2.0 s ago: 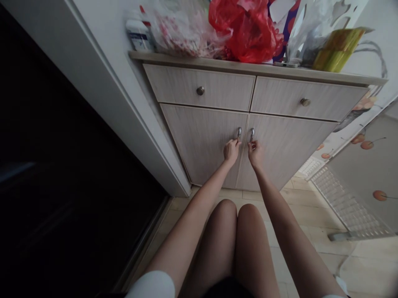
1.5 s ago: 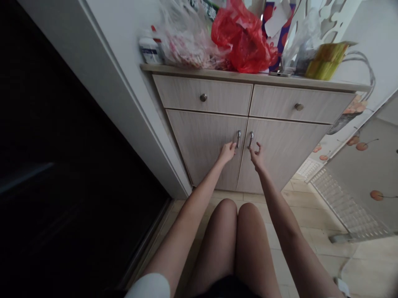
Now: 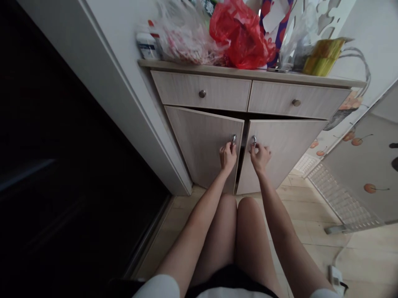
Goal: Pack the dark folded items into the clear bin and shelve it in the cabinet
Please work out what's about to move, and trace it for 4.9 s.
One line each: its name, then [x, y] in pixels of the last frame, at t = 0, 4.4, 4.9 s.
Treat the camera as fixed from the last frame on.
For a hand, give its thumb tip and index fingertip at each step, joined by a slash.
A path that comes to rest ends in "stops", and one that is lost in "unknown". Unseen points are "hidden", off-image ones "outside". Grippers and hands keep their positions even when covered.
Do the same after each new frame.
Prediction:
left wooden cabinet door: [207, 150] [134, 164] [134, 164]
right wooden cabinet door: [281, 155] [308, 169] [308, 169]
left hand: [234, 145]/[234, 146] [203, 131]/[202, 128] [204, 132]/[203, 128]
right hand: [253, 146]/[253, 146] [243, 123]/[246, 123] [243, 129]/[244, 128]

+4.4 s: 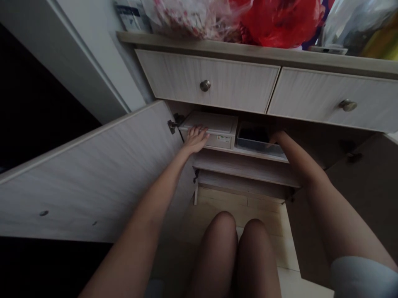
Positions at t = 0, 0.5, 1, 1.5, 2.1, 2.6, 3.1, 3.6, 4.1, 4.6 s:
left wooden cabinet door: [109, 186] [109, 186] [109, 186] [109, 186] [109, 186] [109, 186] [129, 188] [202, 174] [212, 158] [210, 154]
right wooden cabinet door: [354, 207] [354, 207] [354, 207] [354, 207] [354, 207] [359, 212] [362, 215] [323, 193] [312, 176] [308, 170]
dark plaid folded umbrella: [255, 134] [254, 134] [270, 123] [289, 135] [320, 153] stops
left hand: [207, 135]/[207, 129] [208, 136]/[208, 130] [208, 136]/[208, 129] [209, 136]/[208, 129] [209, 135]/[207, 129] [114, 227]/[87, 215] [77, 227]/[101, 200] [229, 185]/[227, 183] [251, 157]/[249, 156] [252, 151]/[249, 148]
right hand: [258, 127]/[262, 126] [258, 134]/[259, 133] [279, 128]/[282, 114] unknown

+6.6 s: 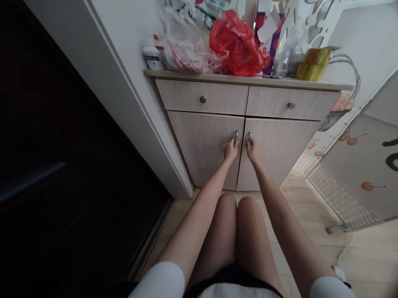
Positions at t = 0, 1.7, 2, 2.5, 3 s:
clear plastic bin: [246, 135] [246, 135] [247, 136] [249, 145] [242, 194]
left hand: [237, 142]/[237, 144] [178, 170]/[169, 164] [236, 137]/[237, 138] [232, 152]/[232, 154] [219, 208]/[222, 208]

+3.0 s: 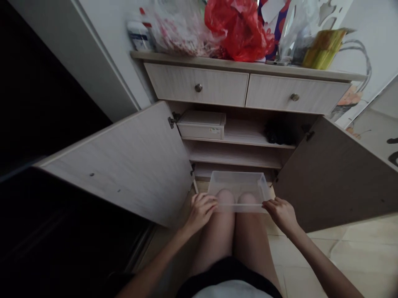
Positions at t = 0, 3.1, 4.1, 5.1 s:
plain navy folded umbrella: [280, 134] hidden [235, 190] [236, 188]
left hand: [215, 204]/[218, 204] [212, 194]/[211, 184] stops

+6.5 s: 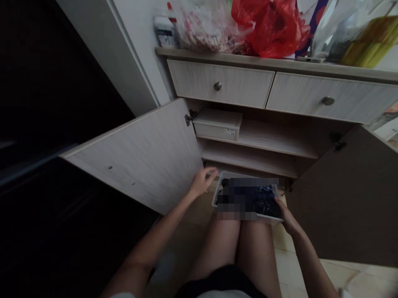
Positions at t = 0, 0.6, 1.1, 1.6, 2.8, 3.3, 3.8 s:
white box-shaped lid: [218, 125] [228, 127] [234, 130] [216, 156] [242, 166] [255, 140] [254, 133]
left hand: [220, 170]/[220, 168] [242, 133]/[242, 128] [214, 121]/[215, 129] [186, 153]/[191, 154] [212, 162]/[215, 163] [227, 133]/[229, 138] [230, 131]/[226, 134]
right hand: [275, 196]/[264, 197] [277, 197]/[267, 195] [277, 200]/[273, 199] unknown

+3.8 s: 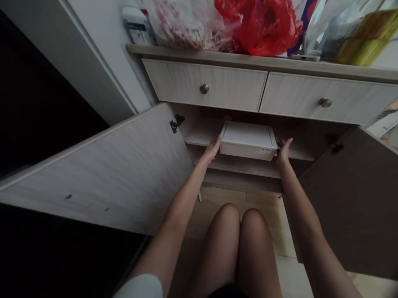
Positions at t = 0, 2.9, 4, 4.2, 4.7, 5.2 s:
left wooden cabinet door: [113, 171] [132, 176] [211, 155] [211, 154] [210, 149] [210, 149]
right wooden cabinet door: [351, 203] hidden [299, 164] [298, 163] [297, 159] [297, 159]
white box-shaped lid: [248, 140] [249, 128] hidden hidden hidden hidden
left hand: [222, 138]/[218, 140] [85, 214]/[102, 209] [244, 154]/[244, 154] [245, 150]/[245, 151] [246, 146]/[247, 146] [246, 145]/[246, 145]

